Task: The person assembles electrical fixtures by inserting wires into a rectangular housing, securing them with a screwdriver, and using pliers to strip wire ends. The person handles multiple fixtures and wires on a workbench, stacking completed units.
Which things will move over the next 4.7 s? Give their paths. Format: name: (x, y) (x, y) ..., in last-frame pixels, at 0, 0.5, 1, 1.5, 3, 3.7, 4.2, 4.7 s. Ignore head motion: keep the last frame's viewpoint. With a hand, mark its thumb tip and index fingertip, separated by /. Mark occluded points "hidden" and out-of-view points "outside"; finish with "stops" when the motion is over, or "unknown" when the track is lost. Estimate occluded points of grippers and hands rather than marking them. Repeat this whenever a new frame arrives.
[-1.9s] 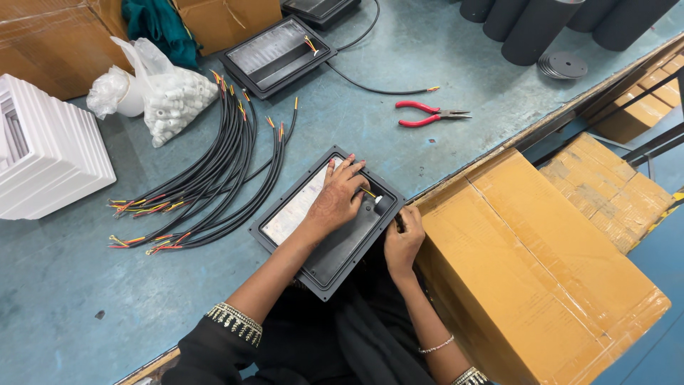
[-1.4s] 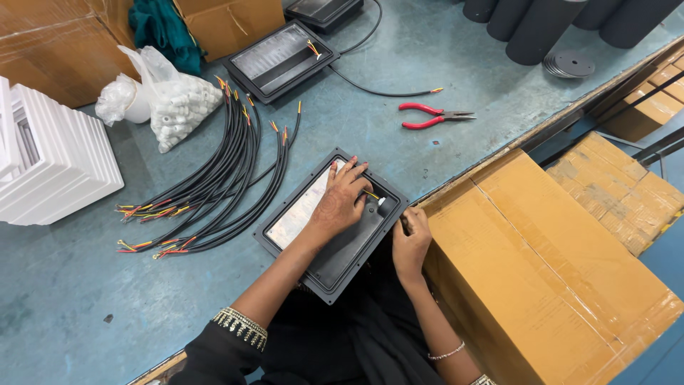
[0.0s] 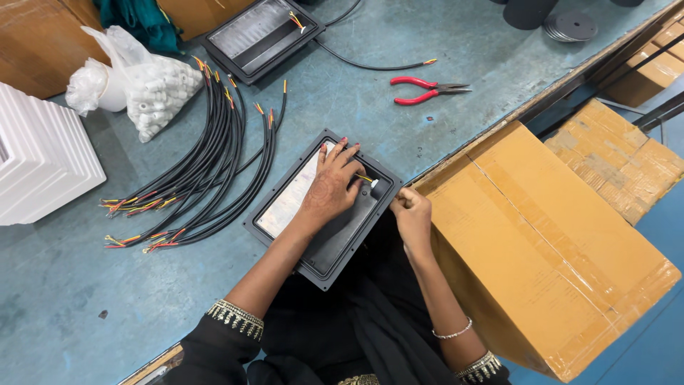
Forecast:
black rectangular light housing: (323, 210) (324, 210) (321, 209) (320, 208) (286, 174) stops
black cable with colored wire ends: (402, 200) (400, 204) (399, 200) (400, 199) (422, 204) (388, 222) (394, 207) (370, 212)
left hand: (359, 183)/(360, 175) (360, 181)/(359, 175) (361, 187)/(362, 176) (357, 180)/(359, 174) (315, 140)/(326, 132) stops
right hand: (388, 197)/(386, 194) (389, 196)/(392, 191) (386, 196)/(386, 191) (389, 194)/(393, 188) (343, 142)/(338, 128) (339, 134)/(338, 125) (344, 137)/(335, 124) (338, 138)/(334, 126)

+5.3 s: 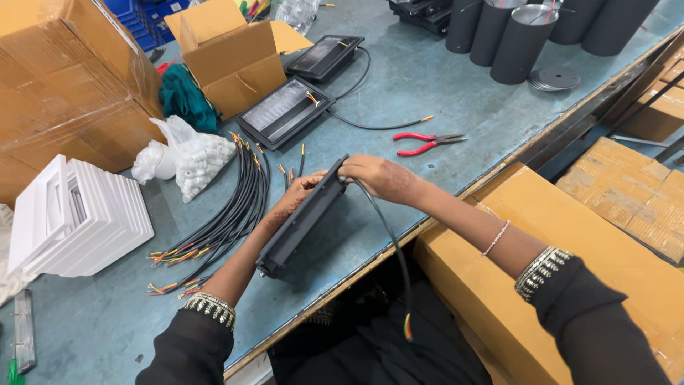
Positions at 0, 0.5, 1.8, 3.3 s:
black rectangular light housing: (303, 216) (303, 217) (334, 236) (283, 106)
black cable with colored wire ends: (394, 241) (381, 249) (444, 274) (344, 138)
left hand: (328, 188)/(336, 183) (327, 189)/(336, 184) (331, 185)/(334, 184) (246, 198)/(252, 199)
right hand: (351, 182)/(341, 173) (356, 183)/(342, 174) (357, 232)/(378, 206) (302, 104)/(306, 105)

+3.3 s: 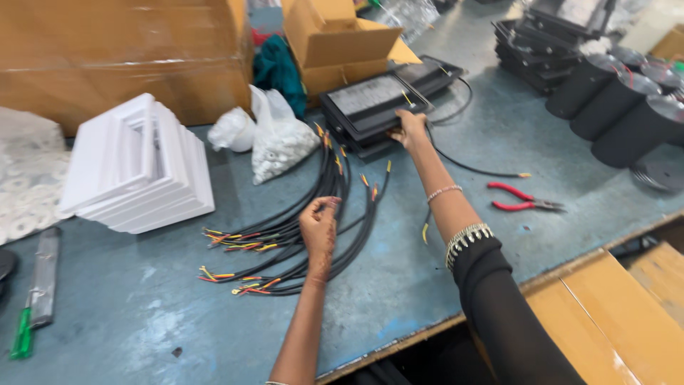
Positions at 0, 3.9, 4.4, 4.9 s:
black cable with colored wire ends: (433, 160) (432, 177) stops
left hand: (333, 200)/(338, 202) (532, 200)/(531, 200) stops

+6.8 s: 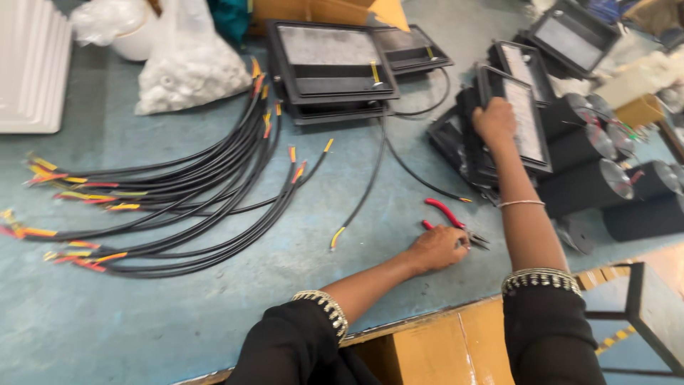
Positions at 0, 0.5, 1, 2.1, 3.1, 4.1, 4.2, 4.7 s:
black rectangular light housing: (515, 120) (572, 129) outside (322, 340) (314, 315) stops
black cable with colored wire ends: hidden hidden hidden hidden outside (296, 347) (306, 298) (379, 244)
left hand: (468, 248)/(467, 244) (471, 241)/(471, 239) (282, 294)/(336, 293) (134, 218)/(140, 212) outside outside/(171, 375) outside/(131, 382) outside
right hand: (476, 110)/(494, 108) (578, 139)/(586, 143) outside outside outside (408, 370)/(399, 356) (406, 378)/(394, 368) (405, 382)/(406, 384)

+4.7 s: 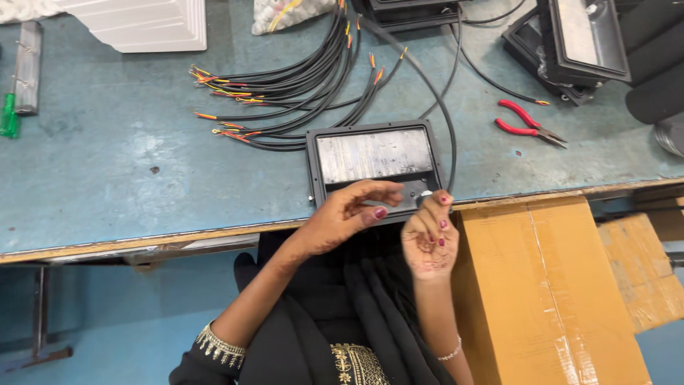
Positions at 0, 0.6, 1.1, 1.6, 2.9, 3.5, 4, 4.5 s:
black rectangular light housing: (375, 171) (375, 171) (375, 171) (375, 171) (392, 177) (413, 187) (430, 180) (431, 162)
black cable with colored wire ends: (427, 83) (408, 126) (410, 132) (414, 114) (497, 161) (530, 179) (542, 254) (542, 245)
left hand: (381, 212)/(396, 188) (391, 202)/(391, 176) (399, 202)/(390, 180) (415, 180)/(415, 173) (360, 177)/(340, 154) (399, 191)/(371, 166) (423, 195)/(399, 165) (420, 191)/(395, 158)
right hand: (447, 202)/(448, 201) (388, 210)/(378, 207) (395, 217)/(393, 206) (429, 168)/(419, 163) (456, 182)/(461, 179) (463, 187)/(468, 185) (469, 190)/(477, 192) (467, 182)/(474, 184)

